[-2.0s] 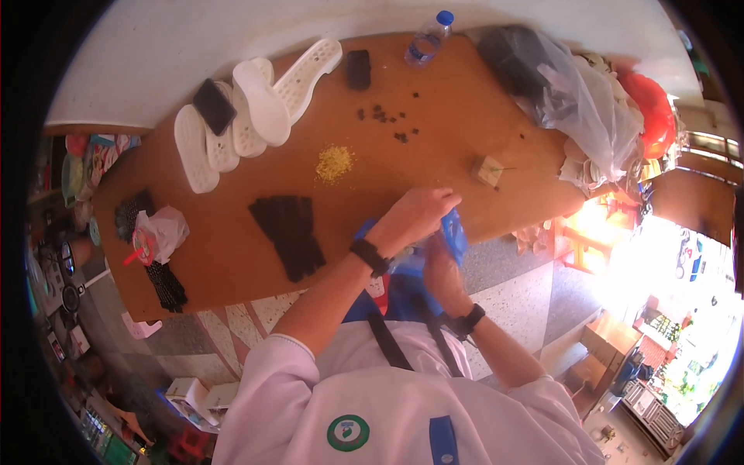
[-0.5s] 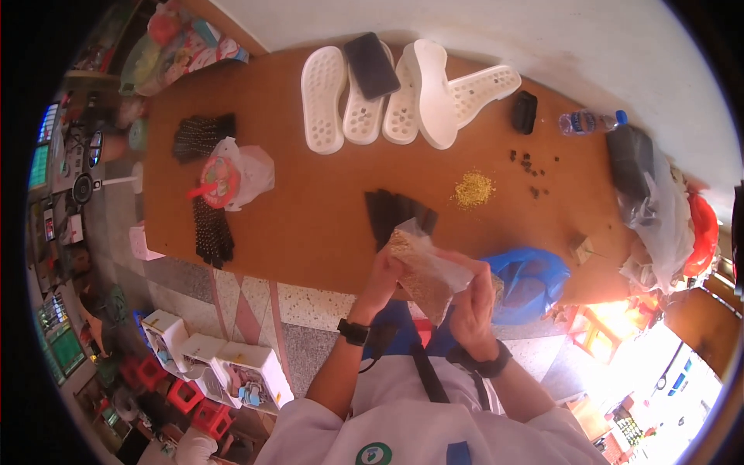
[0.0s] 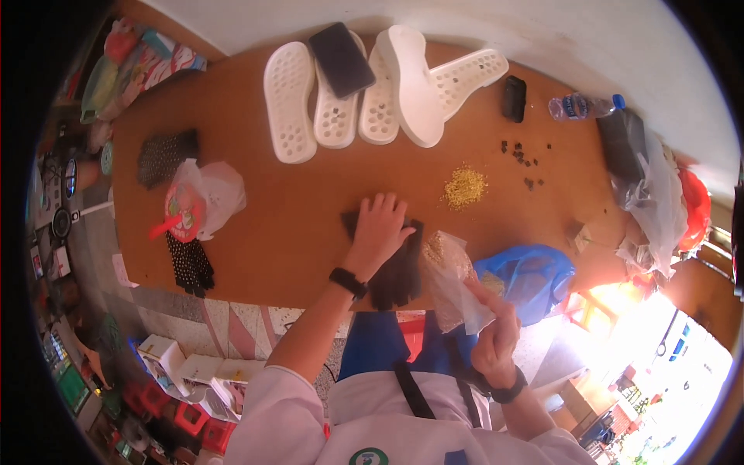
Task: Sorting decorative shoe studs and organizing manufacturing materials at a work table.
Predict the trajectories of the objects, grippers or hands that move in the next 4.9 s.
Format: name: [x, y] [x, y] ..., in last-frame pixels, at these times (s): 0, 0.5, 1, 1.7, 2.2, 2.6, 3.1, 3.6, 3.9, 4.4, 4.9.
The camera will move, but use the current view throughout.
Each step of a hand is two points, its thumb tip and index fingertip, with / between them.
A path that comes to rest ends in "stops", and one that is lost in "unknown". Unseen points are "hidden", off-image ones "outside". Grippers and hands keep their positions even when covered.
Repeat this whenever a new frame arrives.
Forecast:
clear bag of rose-gold studs: [453, 280] [419, 271] [414, 255] [405, 235] [397, 224] stops
stack of plain black fabric strips: [391, 263] [380, 286] [354, 273] stops
left hand: [413, 229]/[403, 207] [382, 258]/[361, 235] [408, 267]/[397, 234] [392, 234]/[383, 219] [385, 226]/[378, 214] [378, 223]/[384, 220] [379, 222]/[384, 219] [380, 222]/[382, 218] stops
right hand: [494, 316]/[480, 301] [463, 285]/[448, 270] [454, 239]/[452, 236] [444, 207]/[436, 212] [405, 206]/[409, 195] stops

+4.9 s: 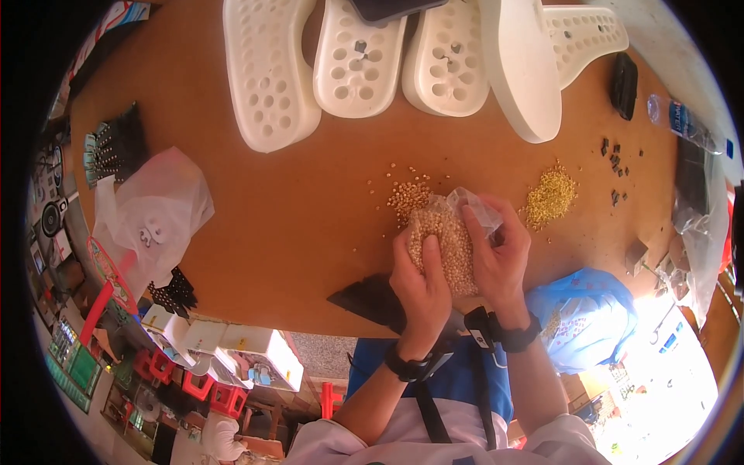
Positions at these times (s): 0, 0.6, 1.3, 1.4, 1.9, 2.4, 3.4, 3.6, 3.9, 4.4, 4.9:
clear bag of rose-gold studs: [449, 241] [447, 240] [448, 239] [448, 239] [472, 260] [474, 279] [481, 297] [478, 297] [476, 299] [475, 303] [518, 390]
left hand: [429, 237]/[419, 222] [429, 238]/[418, 220] [428, 239]/[423, 228] [430, 239]/[425, 229] [436, 264]/[429, 250] [441, 276]/[427, 256] [449, 303]/[451, 284] [441, 309]/[459, 292] [432, 317]/[452, 296] [427, 329]/[426, 324] [431, 422]/[431, 421]
right hand: [466, 214]/[472, 201] [476, 220]/[477, 200] [480, 226]/[477, 203] [480, 224]/[478, 203] [512, 243]/[513, 238] [526, 276]/[511, 271] [550, 320]/[539, 307] [546, 325]/[538, 311] [537, 334]/[532, 333] [528, 339]/[527, 343] [548, 420]/[550, 428]

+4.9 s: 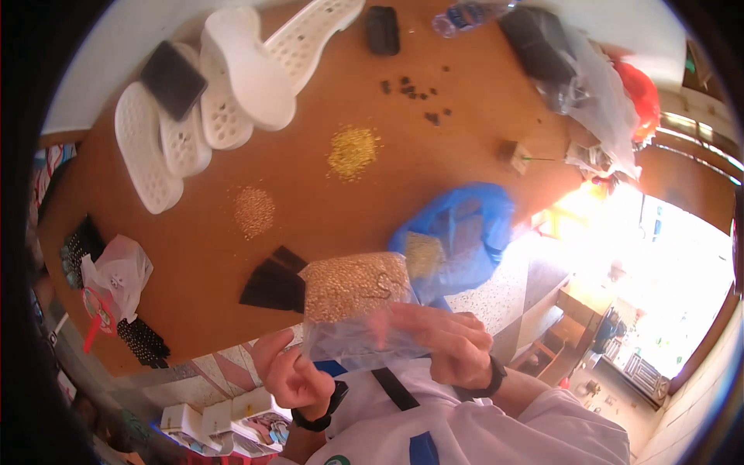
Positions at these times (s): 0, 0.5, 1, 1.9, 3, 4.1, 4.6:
blue plastic bag: [456, 239] [459, 241] [507, 244] [492, 257] [539, 286] [597, 363] [579, 386]
clear bag of rose-gold studs: [358, 302] [479, 240] [486, 235] [494, 239] [513, 274] [587, 361] [571, 384]
left hand: [300, 351]/[293, 347] [411, 274]/[401, 284] [432, 273]/[431, 277] [436, 273]/[418, 267] [481, 277]/[461, 286] [601, 347]/[599, 347] [583, 375]/[580, 373]
right hand: [434, 330]/[420, 333] [519, 265]/[509, 256] [510, 258]/[506, 248] [508, 257]/[513, 242] [538, 280]/[534, 267] [578, 371]/[576, 371] [564, 392]/[562, 393]

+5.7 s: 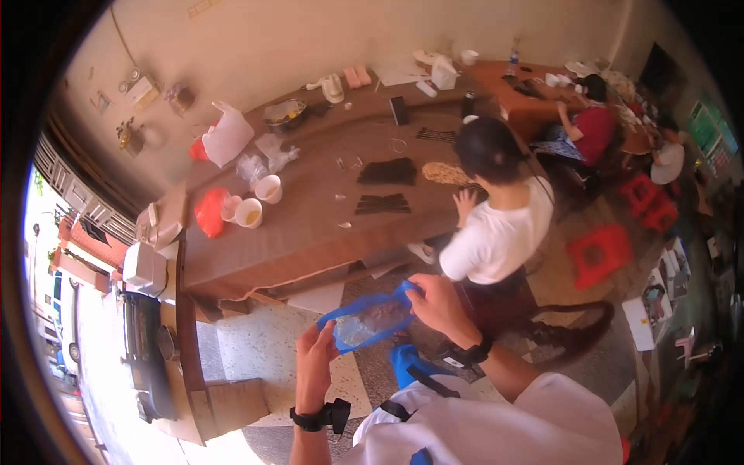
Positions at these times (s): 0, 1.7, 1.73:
blue plastic bag: [370, 320] [370, 129] [370, 129]
left hand: [329, 324]/[337, 325] [358, 128]/[358, 131] [358, 128]/[358, 131]
right hand: [410, 287]/[409, 283] [385, 123]/[395, 120] [385, 124]/[395, 121]

